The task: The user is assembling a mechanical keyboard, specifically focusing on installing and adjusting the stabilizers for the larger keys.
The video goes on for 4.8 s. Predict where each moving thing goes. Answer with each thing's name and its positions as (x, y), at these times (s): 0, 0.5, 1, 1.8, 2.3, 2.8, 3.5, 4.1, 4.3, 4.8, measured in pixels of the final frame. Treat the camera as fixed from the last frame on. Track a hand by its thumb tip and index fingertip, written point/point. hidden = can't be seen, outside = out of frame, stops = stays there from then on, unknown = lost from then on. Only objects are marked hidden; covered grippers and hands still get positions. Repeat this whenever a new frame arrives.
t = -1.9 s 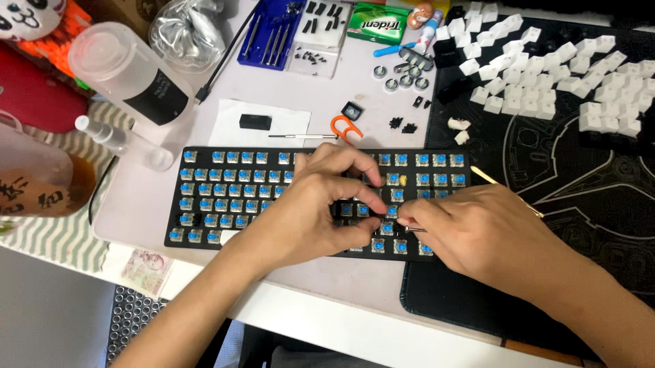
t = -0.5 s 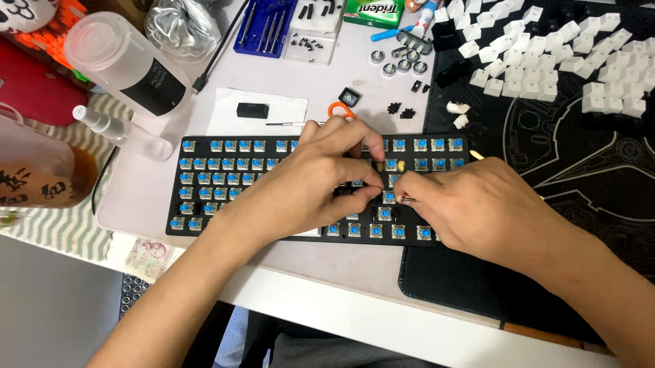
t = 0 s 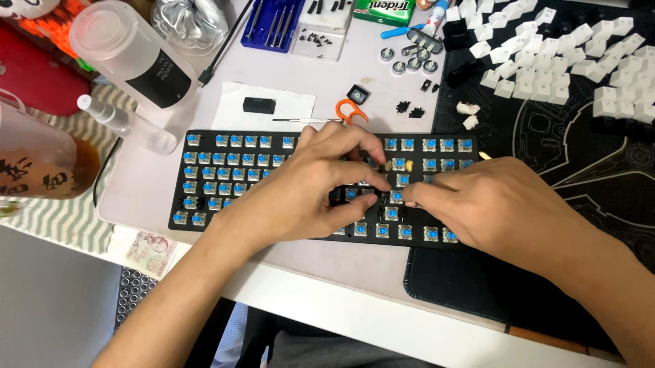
left hand: (375, 203)/(386, 193) (375, 207)/(388, 197) (379, 205)/(388, 199) (375, 219)/(385, 200) (377, 218)/(388, 199) (378, 215)/(386, 203) (385, 204)/(386, 207) (366, 195)/(383, 183) (388, 217)/(386, 193) (394, 209)/(385, 206)

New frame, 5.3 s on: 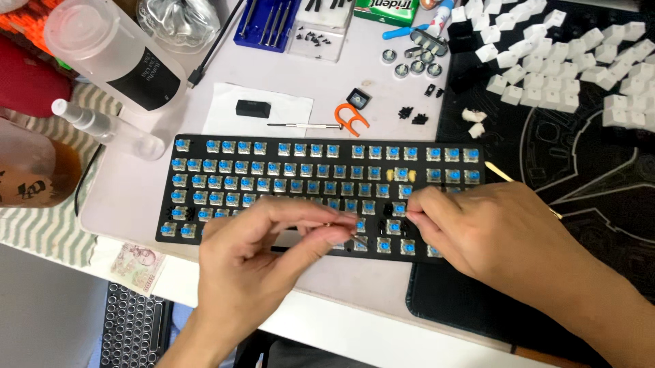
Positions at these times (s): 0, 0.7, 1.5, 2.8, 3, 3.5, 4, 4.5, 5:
small silver precision screwdriver: (348, 234) (359, 225) (370, 211) (349, 208) (341, 212) (338, 215) (338, 213) hidden hidden
left hand: (344, 243)/(333, 220) (344, 241)/(340, 237) (359, 223)/(356, 215) (362, 220)/(347, 214) (351, 230)/(340, 219) (349, 228)/(338, 217) (353, 231)/(336, 211) (350, 213)/(378, 197) (363, 203)/(345, 212)
right hand: (416, 219)/(430, 213) (420, 214)/(433, 218) (415, 213)/(430, 219) (412, 216)/(429, 220) (413, 216)/(432, 223) (413, 217)/(433, 224) (415, 220)/(431, 223) (415, 218)/(437, 227) (413, 223)/(437, 226)

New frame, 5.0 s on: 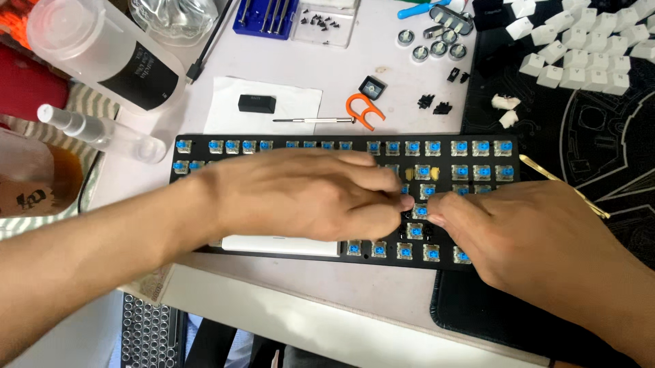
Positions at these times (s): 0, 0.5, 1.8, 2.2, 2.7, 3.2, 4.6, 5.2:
left hand: (382, 204)/(362, 216) (361, 206)/(371, 217) (390, 207)/(379, 203) (388, 211)/(383, 198) (369, 210)/(370, 200) (382, 218)/(372, 202) (393, 231)/(369, 197) (388, 225)/(372, 199)
right hand: (437, 222)/(463, 225) (438, 223)/(463, 225) (441, 223)/(458, 219) (443, 233)/(442, 216) (442, 236)/(444, 225) (442, 235)/(440, 226) (437, 235)/(438, 218) (436, 235)/(438, 218)

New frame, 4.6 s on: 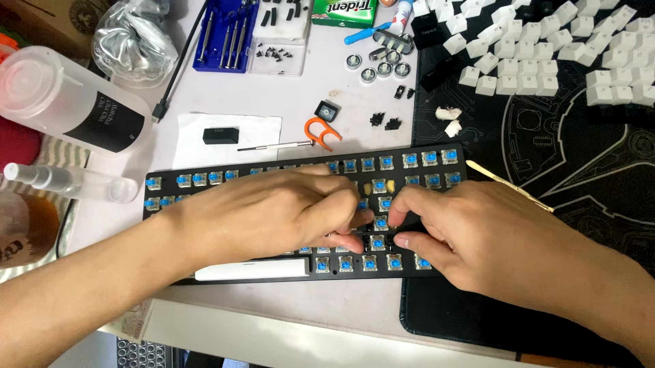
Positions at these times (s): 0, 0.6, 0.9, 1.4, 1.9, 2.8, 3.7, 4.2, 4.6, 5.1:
thin gold metal tool: (509, 185) (509, 185) (509, 185) (509, 185) (509, 185) (509, 185) (501, 179) (522, 196) (451, 200) (428, 194)
left hand: (356, 246)/(327, 218) (352, 240)/(331, 219) (358, 242)/(331, 222) (352, 237)/(334, 220) (346, 241)/(331, 223) (349, 234)/(343, 253) (309, 235)/(339, 257) (305, 230)/(337, 258) (308, 227)/(336, 259) (309, 225)/(334, 259)
right hand: (402, 244)/(403, 227) (402, 244)/(403, 227) (403, 245)/(403, 230) (403, 242)/(404, 227) (405, 241)/(403, 226) (404, 241)/(405, 223) (518, 201)/(524, 153) (472, 220)/(454, 170) (423, 221)/(418, 214) (410, 215)/(409, 206)

